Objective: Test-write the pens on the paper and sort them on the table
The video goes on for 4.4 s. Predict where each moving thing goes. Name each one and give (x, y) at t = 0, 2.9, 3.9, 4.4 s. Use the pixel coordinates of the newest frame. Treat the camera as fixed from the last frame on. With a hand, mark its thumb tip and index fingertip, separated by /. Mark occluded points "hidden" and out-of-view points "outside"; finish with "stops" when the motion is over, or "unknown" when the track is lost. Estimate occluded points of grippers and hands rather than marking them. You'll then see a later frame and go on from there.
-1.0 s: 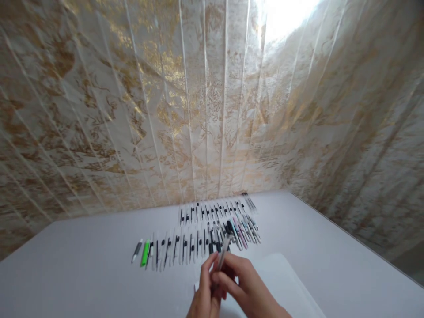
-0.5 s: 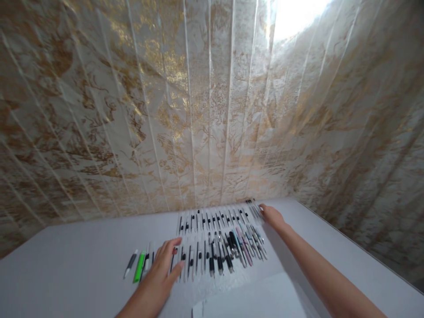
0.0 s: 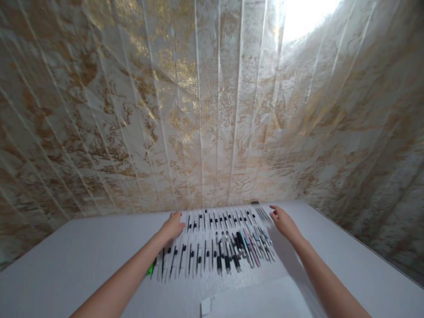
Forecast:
clear pen with black end: hidden (189, 209) (233, 278) (220, 270)
thin black ink refill: (188, 223) hidden (256, 240) (214, 285)
small black pen end cap: (190, 226) hidden hidden (229, 289)
left hand: (186, 221)/(184, 216) (197, 214)/(196, 212) (238, 297)/(235, 292) (227, 260)/(231, 262)
right hand: (270, 213)/(269, 208) (273, 222)/(265, 219) (283, 211)/(278, 221) (238, 244)/(233, 235)

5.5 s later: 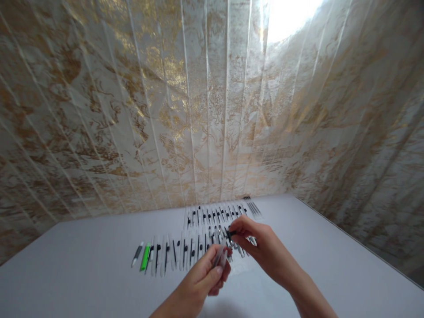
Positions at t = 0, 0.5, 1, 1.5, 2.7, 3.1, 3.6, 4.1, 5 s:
clear pen with black end: (219, 258) (223, 262) (218, 256) (215, 267) (211, 278) (211, 277) (214, 276) (216, 269) (232, 283)
small black pen end cap: (230, 234) (230, 248) hidden hidden hidden hidden hidden hidden (249, 281)
left hand: (227, 265)/(230, 261) (227, 273)/(231, 274) (219, 263)/(223, 266) (212, 278)/(218, 281) (201, 294)/(209, 297) (202, 291)/(211, 291) (204, 289)/(214, 284) (203, 290)/(210, 295) unknown
right hand: (233, 236)/(228, 235) (233, 252)/(229, 254) (221, 242)/(230, 258) (219, 252)/(226, 268) (213, 268)/(222, 287) (215, 266)/(221, 282) (218, 267)/(225, 285) (221, 255)/(238, 274) (211, 284)/(214, 290)

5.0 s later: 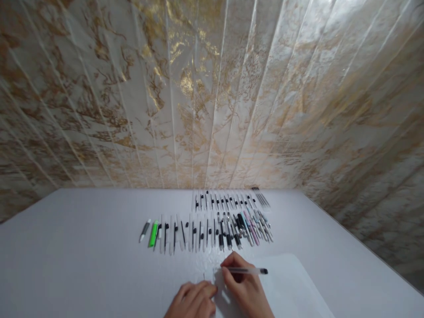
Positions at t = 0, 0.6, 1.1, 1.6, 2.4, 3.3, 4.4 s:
small black pen end cap: (264, 271) (261, 272) (262, 278) (258, 272) (259, 272) (258, 272) (273, 267)

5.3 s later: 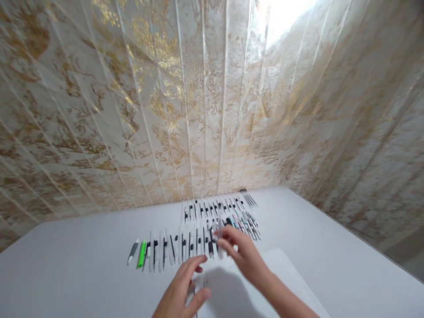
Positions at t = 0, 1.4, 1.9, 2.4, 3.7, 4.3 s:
clear pen with black end: (220, 231) (254, 198) stops
clear pen with black end: (188, 212) hidden hidden (176, 200) (206, 258) (210, 255)
thin black ink refill: (190, 212) (190, 212) hidden hidden (217, 232) (208, 256)
right hand: (223, 238)/(222, 239) (261, 195)/(257, 189) (266, 195)/(262, 187) (269, 194)/(265, 185) (231, 206)/(231, 214) (224, 216)/(222, 224)

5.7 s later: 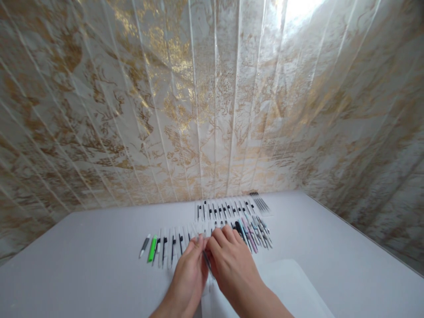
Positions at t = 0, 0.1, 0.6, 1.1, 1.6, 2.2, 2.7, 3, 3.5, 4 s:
clear pen with black end: (206, 256) (206, 256) (208, 251) (221, 246) (220, 247) (217, 249) (216, 247) (217, 248) (211, 241) (236, 258)
small black pen end cap: hidden hidden (222, 229) (226, 228) (223, 235) hidden hidden hidden hidden (259, 244)
left hand: (211, 237)/(207, 241) (210, 236)/(205, 240) (214, 240)/(210, 237) (223, 254)/(221, 246) (221, 253)/(220, 247) (214, 256)/(216, 247) (210, 253)/(213, 243) (209, 254)/(212, 243) (203, 249)/(208, 234) (225, 274)/(225, 265)
right hand: (210, 252)/(209, 254) (211, 251)/(211, 255) (227, 231)/(222, 234) (228, 226)/(226, 231) (225, 233)/(224, 238) (223, 233)/(230, 247) (222, 233)/(238, 257) (222, 235)/(232, 252) (217, 229)/(234, 257) (241, 237)/(236, 253)

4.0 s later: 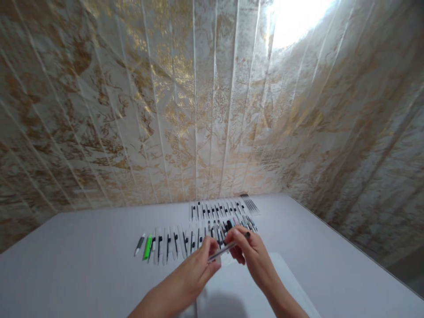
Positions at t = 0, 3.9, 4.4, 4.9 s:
clear pen with black end: (228, 247) (231, 275) stops
small black pen end cap: (247, 235) (245, 272) stops
right hand: (232, 228)/(228, 244) (210, 276)/(217, 284) stops

